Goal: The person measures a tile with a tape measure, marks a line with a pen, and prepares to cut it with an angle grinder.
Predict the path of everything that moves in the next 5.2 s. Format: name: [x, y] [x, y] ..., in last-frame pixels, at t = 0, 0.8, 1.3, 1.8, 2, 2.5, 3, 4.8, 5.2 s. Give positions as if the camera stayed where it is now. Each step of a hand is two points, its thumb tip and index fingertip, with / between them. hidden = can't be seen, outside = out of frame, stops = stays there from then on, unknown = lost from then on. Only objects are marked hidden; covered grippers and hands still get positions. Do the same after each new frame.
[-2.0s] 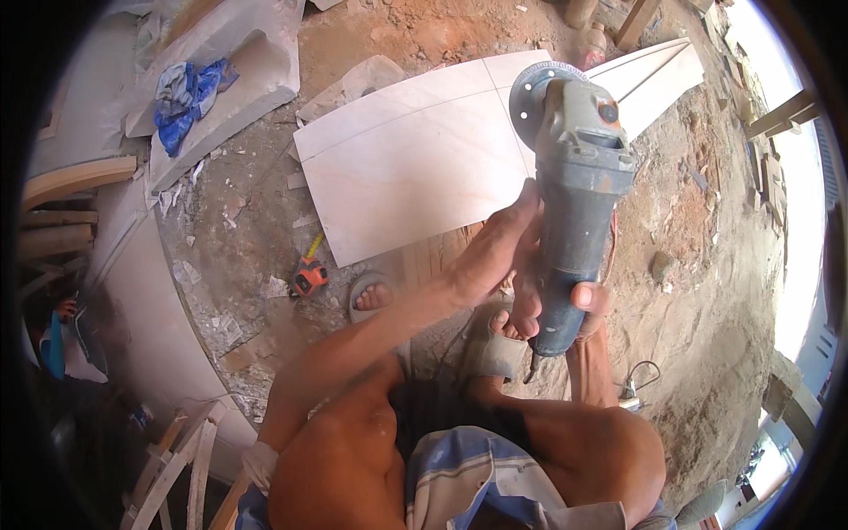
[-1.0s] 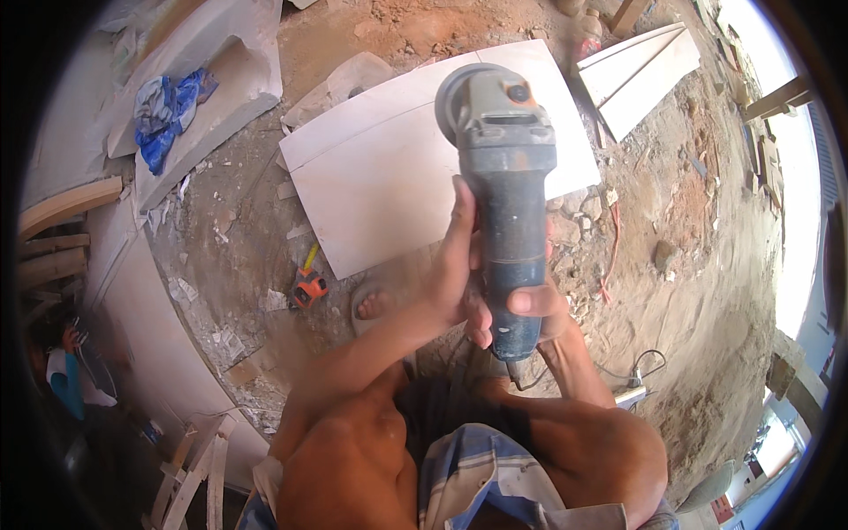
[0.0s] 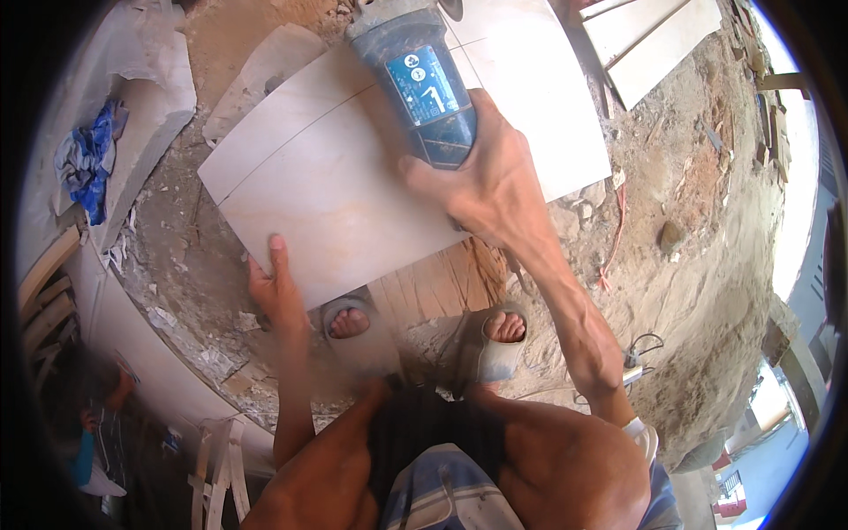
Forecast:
blue angle grinder: [419, 73] [419, 64] [418, 64] [418, 63] [417, 63] [416, 63] [414, 60] [429, 83] [433, 90]
right hand: [419, 167]/[457, 115] [417, 142]/[456, 105] [413, 138]/[451, 103] [414, 137]/[452, 103] [412, 135]/[450, 101] [414, 135]/[450, 103] [414, 134]/[452, 103] [423, 159]/[459, 129] [427, 169]/[460, 140]

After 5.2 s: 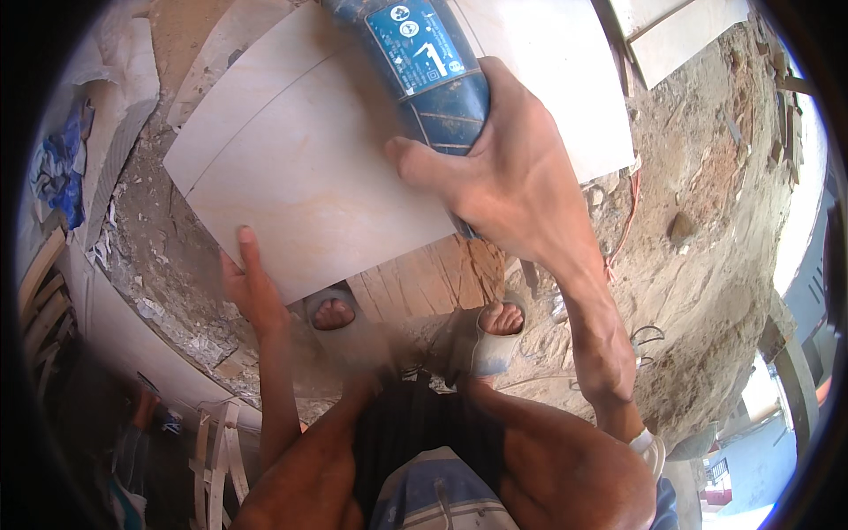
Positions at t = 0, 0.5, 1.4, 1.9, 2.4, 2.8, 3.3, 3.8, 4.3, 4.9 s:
blue angle grinder: [417, 53] [426, 67] [442, 94] [449, 108] [456, 121] [463, 134] [469, 149] [474, 163] [480, 175] [487, 190]
right hand: [407, 156]/[453, 116] [421, 170]/[462, 127] [436, 200]/[473, 144] [439, 214]/[477, 157] [448, 225]/[484, 168] [453, 236]/[488, 177] [458, 251]/[495, 192] [466, 262]/[498, 204] [474, 272]/[502, 212] [483, 286]/[508, 222]

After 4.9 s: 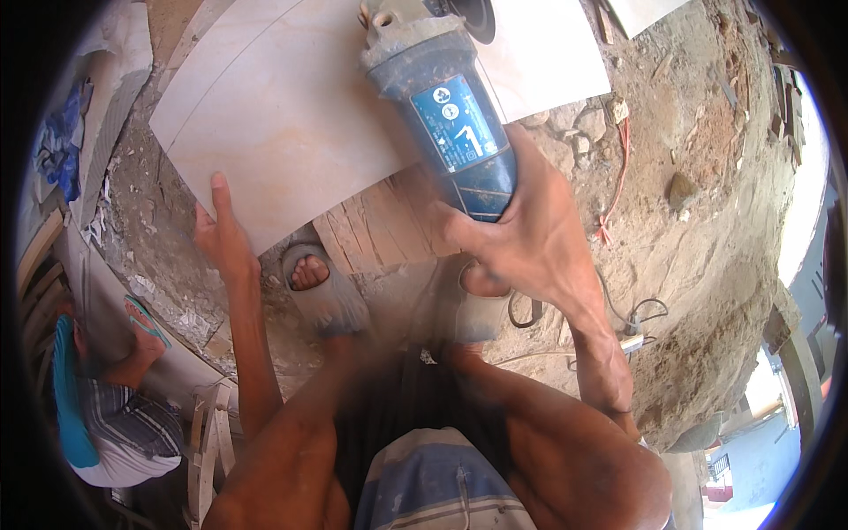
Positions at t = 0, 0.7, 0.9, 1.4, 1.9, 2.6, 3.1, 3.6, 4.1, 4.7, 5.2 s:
blue angle grinder: [448, 114] [456, 129] [461, 135] [467, 149] [474, 163] [481, 179] [487, 194] [494, 204] [522, 255] outside outside
right hand: [445, 212]/[477, 153] [458, 231]/[493, 163] [461, 238]/[495, 169] [478, 245]/[495, 185] [480, 264]/[502, 201] [484, 280]/[513, 214] [491, 288]/[518, 231] [494, 300]/[522, 243] [515, 339]/[537, 284] [404, 113]/[453, 47] [363, 55]/[413, 17]

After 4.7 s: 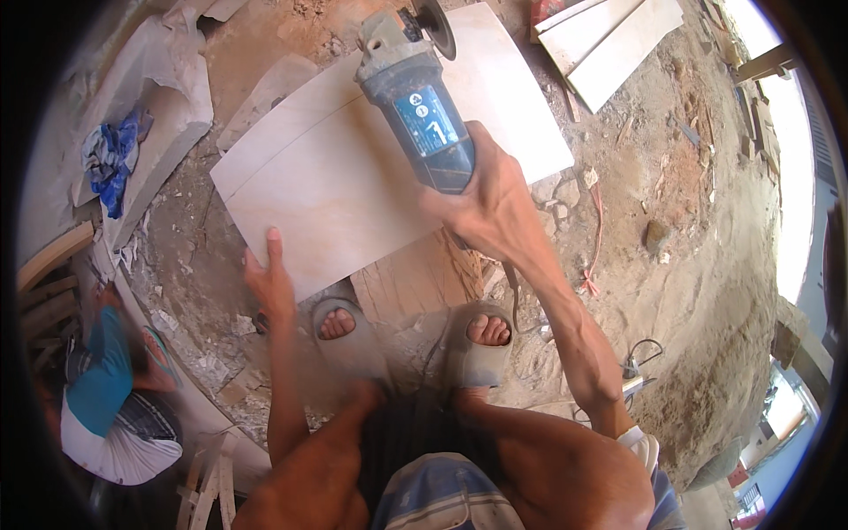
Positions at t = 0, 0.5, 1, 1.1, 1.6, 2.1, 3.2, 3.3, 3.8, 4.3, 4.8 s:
blue angle grinder: [419, 103] [394, 85] [392, 83] [392, 84] [395, 81] [388, 70] [395, 73] [394, 73] [394, 80] [395, 85] [397, 89]
right hand: [426, 193]/[456, 145] [397, 150]/[428, 120] [396, 147]/[428, 120] [397, 148]/[429, 120] [397, 144]/[427, 119] [392, 133]/[424, 113] [392, 142]/[426, 123] [397, 140]/[431, 120] [397, 147]/[430, 130] [398, 150]/[432, 133] [400, 156]/[432, 138]

